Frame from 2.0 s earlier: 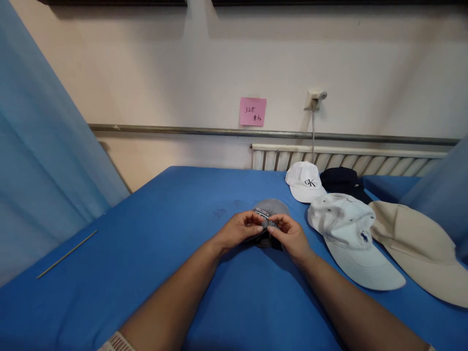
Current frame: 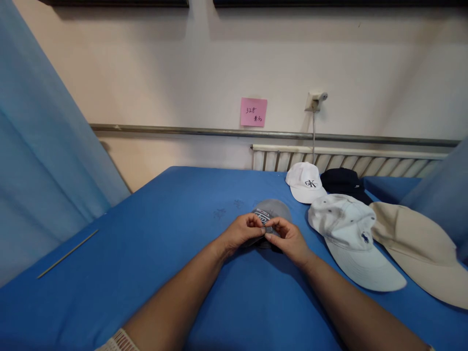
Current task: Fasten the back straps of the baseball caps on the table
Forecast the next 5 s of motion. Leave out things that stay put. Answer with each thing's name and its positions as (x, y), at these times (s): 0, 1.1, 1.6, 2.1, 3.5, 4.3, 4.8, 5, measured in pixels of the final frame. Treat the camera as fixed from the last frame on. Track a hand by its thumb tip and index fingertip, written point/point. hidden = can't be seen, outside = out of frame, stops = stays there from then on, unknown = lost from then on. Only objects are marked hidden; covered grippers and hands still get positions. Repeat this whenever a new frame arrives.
right hand: (266, 236)/(267, 227) (267, 236)/(268, 227) (268, 235)/(268, 226) (265, 239)/(266, 229) (265, 234)/(268, 225) (270, 226)/(270, 230) stops

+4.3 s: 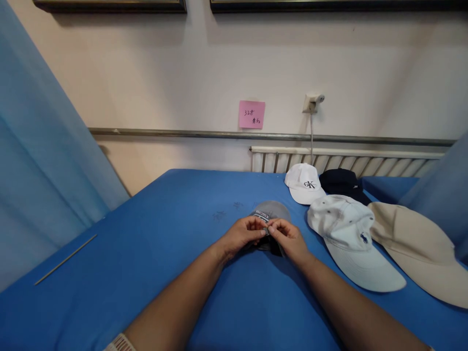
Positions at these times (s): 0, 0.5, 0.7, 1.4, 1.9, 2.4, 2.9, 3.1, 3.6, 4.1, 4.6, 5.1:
gray baseball cap with white lettering: (267, 225) (268, 225) (268, 225) (268, 225) (268, 225) (269, 226) (267, 226) (267, 228) (263, 235) (262, 238) stops
left hand: (270, 233)/(267, 229) (272, 236)/(270, 232) (270, 235)/(268, 231) (269, 238)/(270, 234) (269, 239)/(272, 231) (264, 239)/(269, 223) (260, 241)/(263, 228) (260, 237)/(263, 229) (251, 226)/(253, 223) (253, 235)/(255, 235) (250, 250)/(253, 249) (251, 233)/(254, 229)
right hand: (270, 228)/(270, 232) (270, 227)/(270, 234) (271, 226)/(270, 230) (274, 226)/(275, 232) (273, 232)/(278, 238) (271, 231)/(268, 229) (267, 243)/(269, 241) (267, 240)/(267, 242) (270, 238)/(266, 248) (267, 232)/(269, 239) (266, 237)/(268, 243) (277, 222)/(275, 220)

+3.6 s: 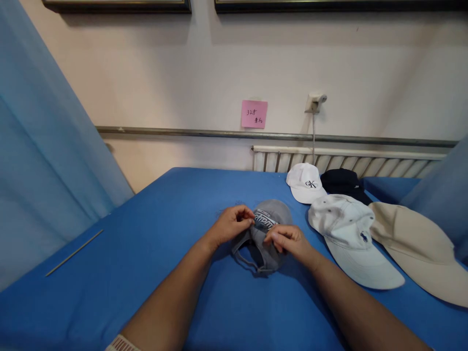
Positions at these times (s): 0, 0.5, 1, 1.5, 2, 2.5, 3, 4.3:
gray baseball cap with white lettering: (264, 232) (263, 235) (263, 236) (264, 237) (258, 243) (253, 245) (256, 242) (254, 218)
left hand: (252, 223)/(255, 220) (255, 232)/(256, 232) (251, 247)/(254, 246) (253, 229)/(256, 225) (250, 225)/(252, 222) (245, 224)/(250, 220) (240, 220)/(246, 215) (226, 205)/(230, 200)
right hand: (271, 235)/(267, 245) (268, 229)/(270, 236) (267, 234)/(269, 240) (278, 220)/(276, 218) (271, 230)/(268, 224) (269, 244)/(267, 245) (281, 223)/(280, 219) unknown

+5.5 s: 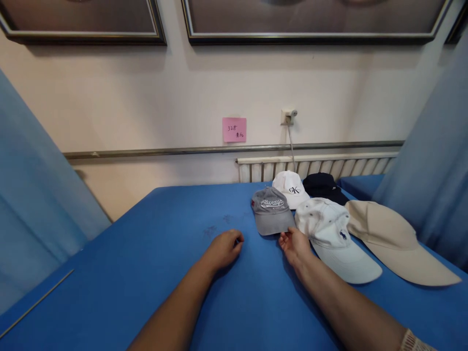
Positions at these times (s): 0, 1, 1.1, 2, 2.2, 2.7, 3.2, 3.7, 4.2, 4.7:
left hand: (241, 245)/(244, 245) (250, 253)/(251, 255) (250, 254)/(249, 257) (235, 233)/(228, 244) (234, 233)/(227, 244) (233, 236)/(227, 245) (239, 211)/(219, 187) (232, 195)/(212, 174) (234, 197)/(217, 176) (242, 239)/(243, 233)
right hand: (287, 228)/(289, 228) (288, 234)/(289, 244) (285, 236)/(286, 247) (257, 248)/(256, 253) (257, 246)/(256, 251) (258, 246)/(259, 251) (296, 205)/(312, 183) (295, 196)/(308, 173) (291, 196)/(301, 174) (272, 231)/(270, 236)

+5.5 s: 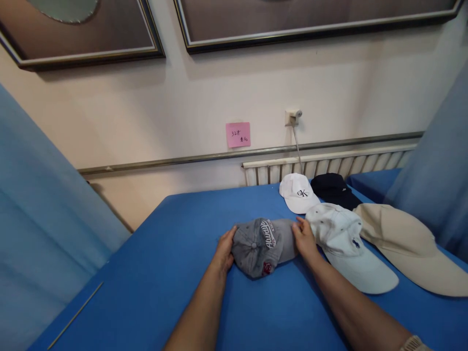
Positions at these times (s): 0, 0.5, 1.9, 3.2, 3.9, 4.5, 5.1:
gray baseball cap with white lettering: (263, 245) (270, 235) (275, 234) stops
left hand: (239, 226)/(242, 229) (242, 226)/(251, 227) (267, 247)/(271, 239) stops
right hand: (292, 226)/(293, 219) (270, 247)/(266, 247) (285, 235)/(280, 230) (276, 240)/(275, 240) (276, 242)/(274, 242) (275, 244)/(271, 241) (275, 245)/(271, 238)

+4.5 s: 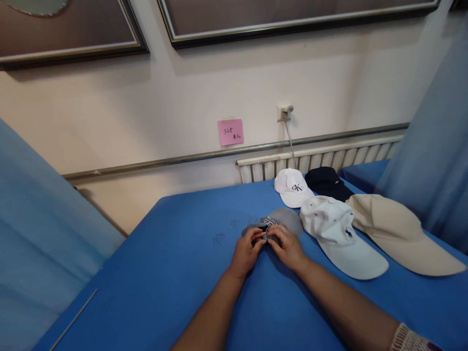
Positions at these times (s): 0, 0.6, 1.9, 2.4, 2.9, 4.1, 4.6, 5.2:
gray baseball cap with white lettering: (272, 228) (272, 228) (276, 226) (276, 227) (274, 229) (265, 231) (260, 227) (256, 224)
left hand: (264, 241)/(264, 232) (264, 242)/(266, 232) (258, 238)/(259, 228) (262, 244)/(266, 234) (248, 236)/(252, 234) (244, 229)/(253, 232) unknown
right hand: (271, 240)/(267, 237) (272, 241)/(267, 234) (270, 242)/(267, 240) (268, 246)/(266, 242) (267, 249)/(265, 248) (265, 255)/(260, 243) (270, 233)/(265, 232) (279, 226)/(278, 222)

